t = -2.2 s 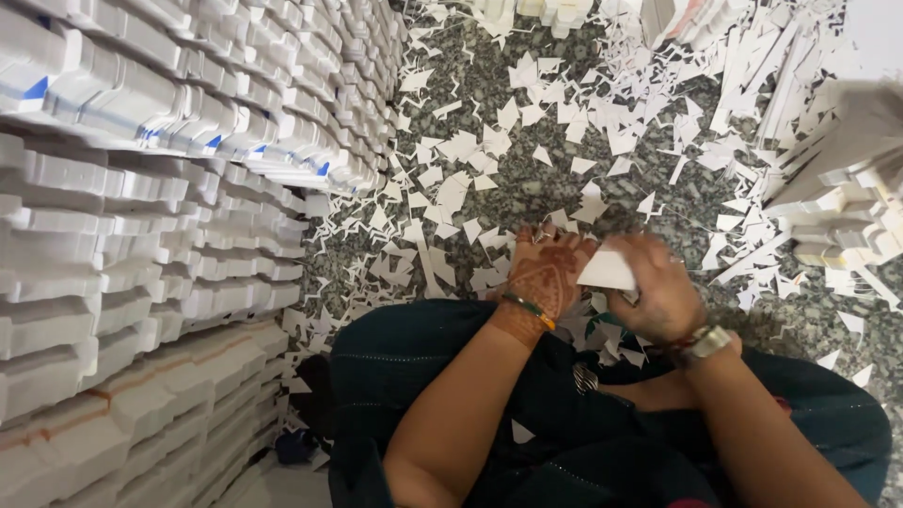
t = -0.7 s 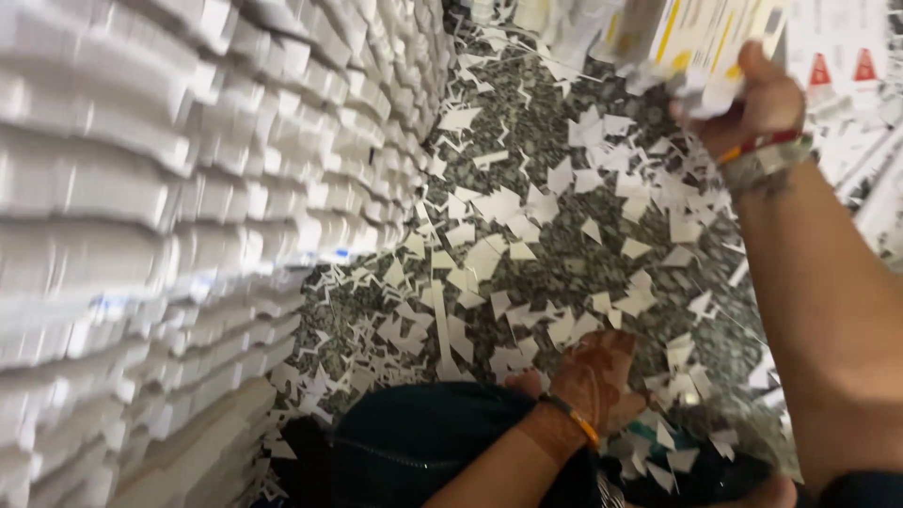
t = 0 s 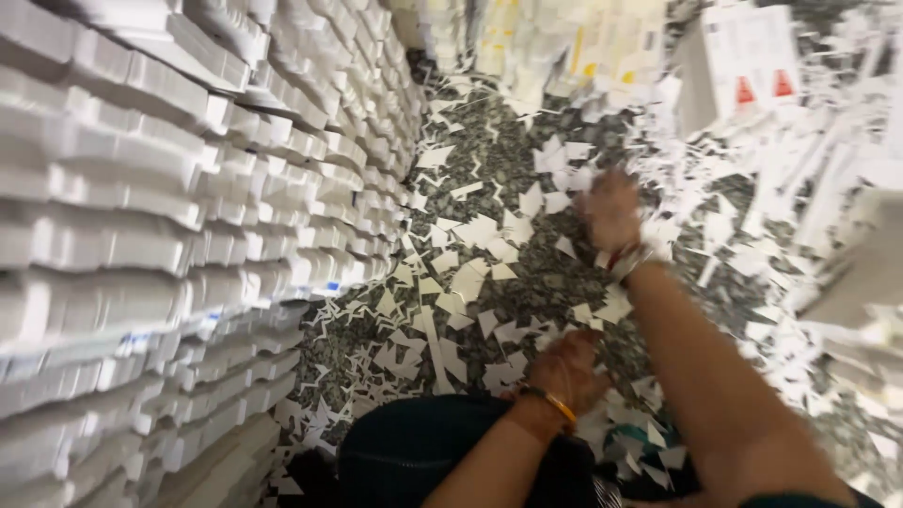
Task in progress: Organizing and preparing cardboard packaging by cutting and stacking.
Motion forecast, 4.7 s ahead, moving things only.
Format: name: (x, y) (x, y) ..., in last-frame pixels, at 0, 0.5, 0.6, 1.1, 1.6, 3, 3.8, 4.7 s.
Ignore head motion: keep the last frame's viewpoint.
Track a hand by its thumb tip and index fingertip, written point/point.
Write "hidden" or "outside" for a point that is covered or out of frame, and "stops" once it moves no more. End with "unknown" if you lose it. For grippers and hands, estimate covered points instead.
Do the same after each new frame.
left hand: (604, 377)/(594, 341) (581, 396)/(570, 367) (636, 475)/(629, 433) outside/(618, 470) outside/(586, 464) outside/(591, 477) (592, 443)/(575, 423) (590, 441)/(572, 416)
right hand: (576, 196)/(594, 187) (645, 358)/(671, 323) (662, 343)/(695, 314) (660, 394)/(661, 371) (664, 401)/(658, 378) (659, 407)/(653, 384) outside unknown

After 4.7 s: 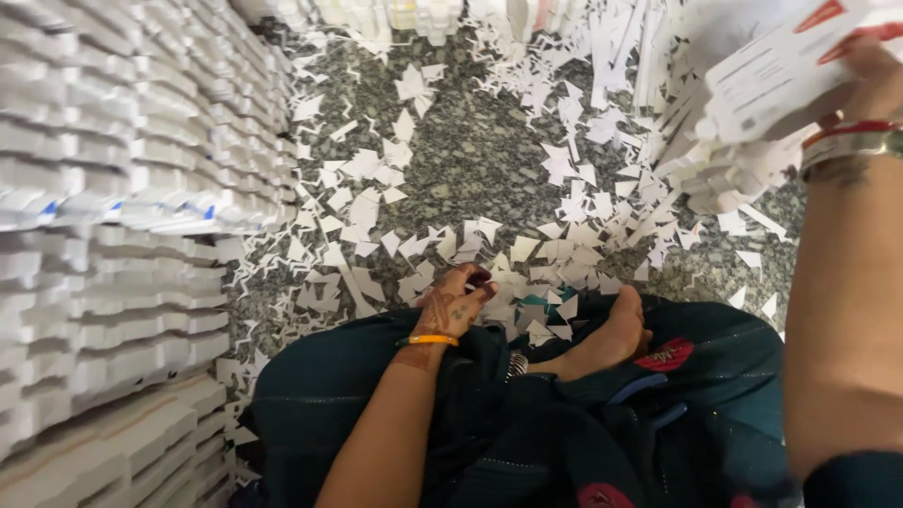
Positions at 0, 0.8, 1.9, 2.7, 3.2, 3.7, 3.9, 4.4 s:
stack of red-and-white carton blanks: hidden (488, 254) (472, 264) (441, 235) (467, 253) (458, 275) (468, 266) outside
left hand: (496, 286)/(485, 277) (499, 272)/(451, 224) (471, 273)/(462, 224) (445, 217)/(442, 222) (498, 271)/(466, 240) (489, 281)/(453, 237) (460, 225)/(438, 208) (455, 222)/(442, 214)

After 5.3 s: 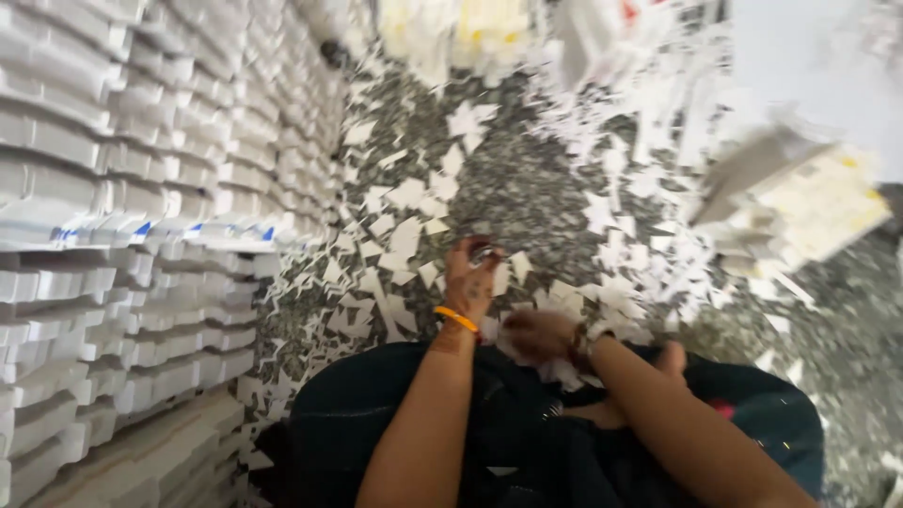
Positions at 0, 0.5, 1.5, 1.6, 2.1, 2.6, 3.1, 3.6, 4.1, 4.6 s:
thick stack of yellow-and-white carton blanks: (811, 209) (811, 209) (811, 209) (811, 209) (811, 209) (832, 208) (804, 223) (793, 223) (707, 254) (510, 300)
left hand: (499, 251)/(486, 239) (530, 306)/(518, 283) (595, 347)/(596, 348) (591, 429)/(587, 385) (607, 449)/(586, 405) (613, 444)/(589, 403) (613, 442)/(591, 402) (620, 443)/(600, 403) (533, 389)/(505, 320) (463, 329)/(465, 253)
right hand: (514, 334)/(511, 323) (716, 261)/(765, 245) (712, 252)/(772, 247) (717, 248)/(772, 244) (744, 241)/(772, 244) (823, 270)/(809, 246) (789, 259)/(762, 250) (782, 256)/(762, 238) (701, 312)/(751, 265) (550, 339)/(547, 270)

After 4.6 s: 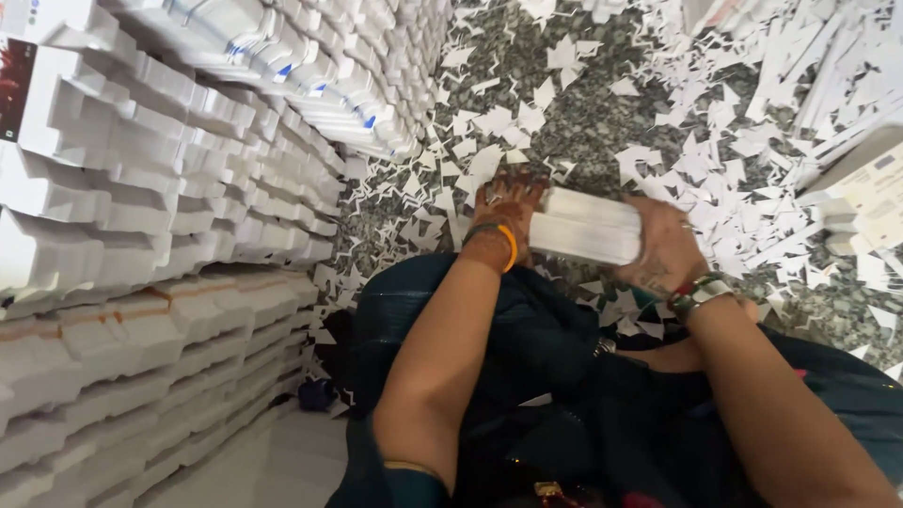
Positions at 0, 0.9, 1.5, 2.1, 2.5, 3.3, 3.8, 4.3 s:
thick stack of yellow-and-white carton blanks: (583, 226) (603, 221) (613, 223) (604, 217) (600, 211) (599, 211) (610, 216) (609, 219)
left hand: (528, 252)/(544, 180) (548, 247)/(556, 168) (558, 255)/(567, 182) (617, 261)/(645, 185) (618, 257)/(648, 191) (624, 252)/(645, 184) (606, 233)/(628, 176) (585, 247)/(595, 185)
right hand: (616, 271)/(626, 202) (626, 269)/(677, 190) (630, 278)/(685, 196) (628, 272)/(680, 193) (621, 269)/(672, 196) (628, 271)/(666, 199) (651, 268)/(727, 207) (655, 247)/(723, 211)

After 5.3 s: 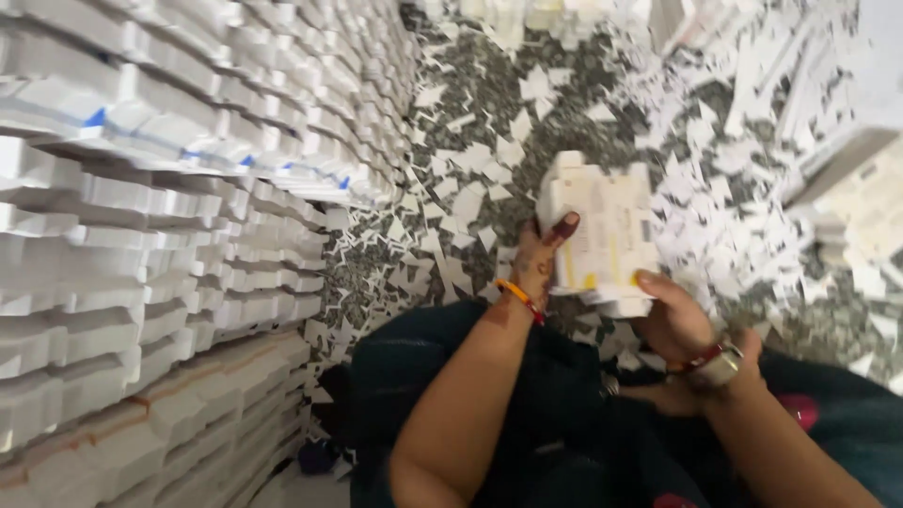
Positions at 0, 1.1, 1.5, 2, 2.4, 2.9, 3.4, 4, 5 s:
thick stack of yellow-and-white carton blanks: (600, 233) outside outside outside stops
stack of maroon-and-white carton blanks: hidden hidden hidden (873, 198) (873, 198) (889, 199) outside (636, 276) (627, 236)
left hand: (572, 217)/(563, 208) (550, 211)/(554, 202) (514, 183)/(535, 180) (508, 195)/(507, 208) (509, 212)/(515, 213) (522, 211)/(526, 217) (526, 211)/(533, 218) (602, 296)/(593, 219) (536, 239)/(544, 220)
right hand: (641, 274)/(612, 258) outside (563, 290)/(559, 244) (664, 273)/(670, 244) (870, 258)/(878, 253) (897, 263)/(852, 249) outside/(897, 259) (653, 313)/(662, 264) (697, 236)/(678, 217)

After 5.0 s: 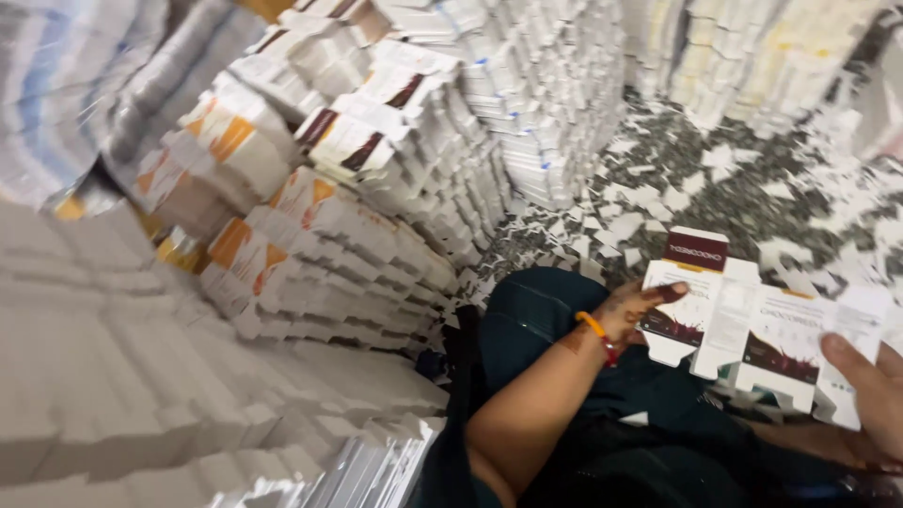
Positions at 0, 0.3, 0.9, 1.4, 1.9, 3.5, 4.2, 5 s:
stack of maroon-and-white carton blanks: (755, 325) (750, 304) (357, 26) (336, 64) (333, 84) (358, 59) (358, 59) hidden
left hand: (665, 293)/(678, 285) (657, 276)/(670, 270) (307, 103)/(317, 78) (264, 88)/(277, 82) (291, 114)/(252, 122) unknown
right hand: (830, 346)/(816, 332) (887, 339)/(825, 329) (760, 378)/(768, 347) (748, 383)/(750, 352) (774, 387)/(775, 362) (794, 398)/(795, 377) (769, 400)/(780, 378) (772, 385)/(790, 355)

